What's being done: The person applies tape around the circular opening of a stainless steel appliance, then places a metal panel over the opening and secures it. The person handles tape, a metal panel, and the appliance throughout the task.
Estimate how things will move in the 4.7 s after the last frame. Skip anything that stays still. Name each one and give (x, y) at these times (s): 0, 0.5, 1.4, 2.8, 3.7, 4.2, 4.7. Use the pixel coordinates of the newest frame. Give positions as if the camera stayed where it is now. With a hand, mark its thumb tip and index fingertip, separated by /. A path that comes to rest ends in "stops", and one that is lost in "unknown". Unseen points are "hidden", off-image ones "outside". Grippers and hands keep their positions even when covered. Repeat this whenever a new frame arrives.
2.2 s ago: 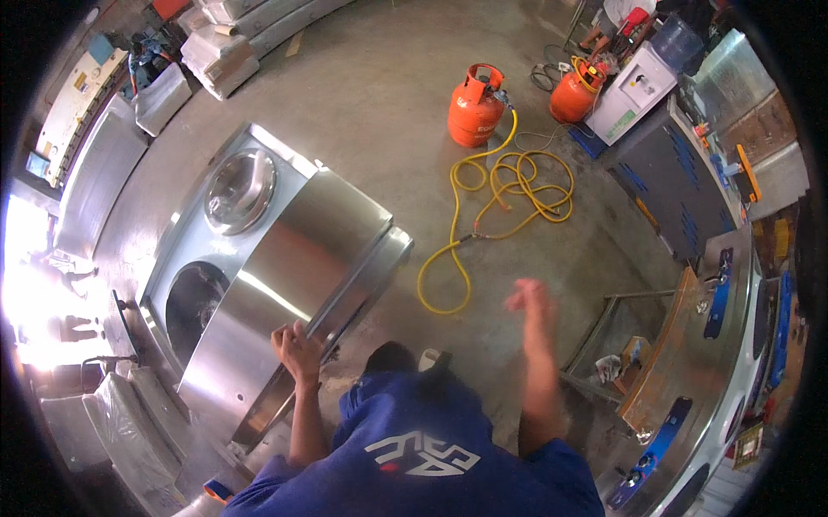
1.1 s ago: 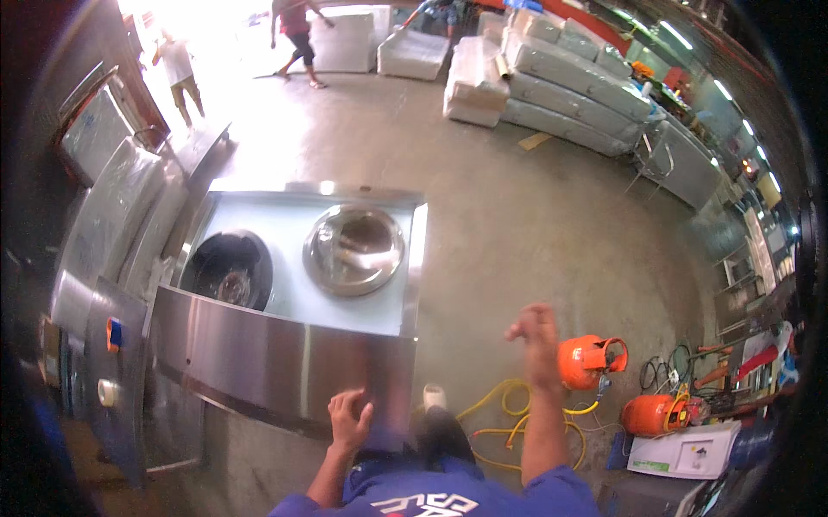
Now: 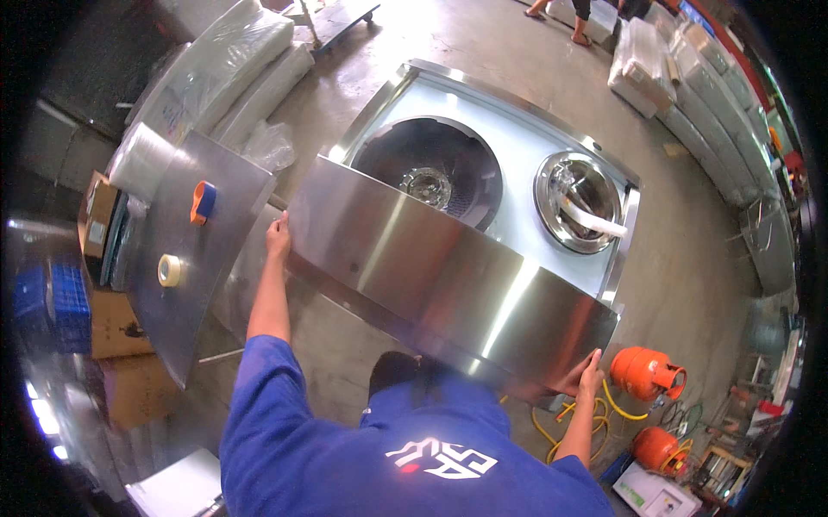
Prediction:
stainless steel wok stove: (463, 226) (453, 236) (448, 241) (454, 241) (472, 246) (471, 244) (469, 233)
left hand: (286, 213)/(282, 218) (271, 238)/(268, 243) (264, 254)/(260, 258) (282, 231)/(277, 236) (284, 213)/(278, 224) (285, 201)/(281, 221) (283, 204)/(282, 211)
right hand: (598, 350)/(591, 366) (594, 369)/(584, 384) (584, 385)/(577, 398) (598, 364)/(596, 375) (590, 371)/(586, 381) (587, 357)/(585, 369) (590, 359)/(589, 368)

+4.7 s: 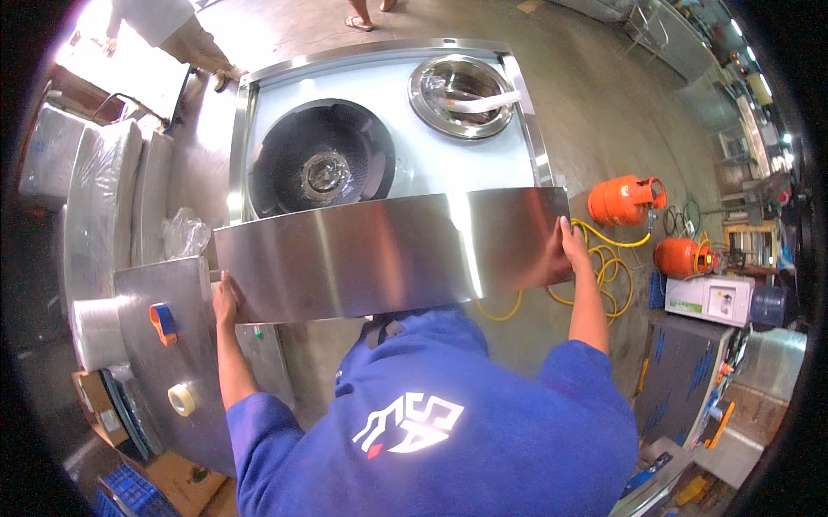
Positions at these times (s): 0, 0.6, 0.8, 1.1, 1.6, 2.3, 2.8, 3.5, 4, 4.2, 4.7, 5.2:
stainless steel wok stove: (388, 184) (377, 167) stops
orange and blue tape dispenser: (163, 323) (163, 323) (163, 323) (166, 307) (186, 348) (357, 371) (383, 367) (179, 343) (194, 363) (194, 363) (194, 363) hidden
strip of clear tape: hidden hidden hidden hidden hidden hidden (302, 321) (114, 359) (69, 392) (83, 331) (179, 298) (326, 258)
left hand: (223, 272)/(226, 279) (259, 353)/(257, 350) (262, 376)/(263, 373) (254, 430)/(256, 428) (158, 358)/(166, 339) (340, 334)/(341, 334) (224, 240)/(232, 230) (73, 398)/(72, 393) (58, 384)/(60, 378) (56, 369)/(57, 360) (83, 315)/(101, 284) (331, 301)/(402, 368)
right hand: (563, 217)/(569, 226) (274, 249)/(280, 244) (186, 305)/(182, 296) (173, 308)/(161, 303) (193, 366)/(191, 346) (350, 402)/(380, 375) (378, 388)/(397, 372) (186, 357)/(186, 341) (147, 336)/(153, 331) (122, 308)/(114, 305) (261, 317)/(256, 313) (378, 280)/(307, 246)

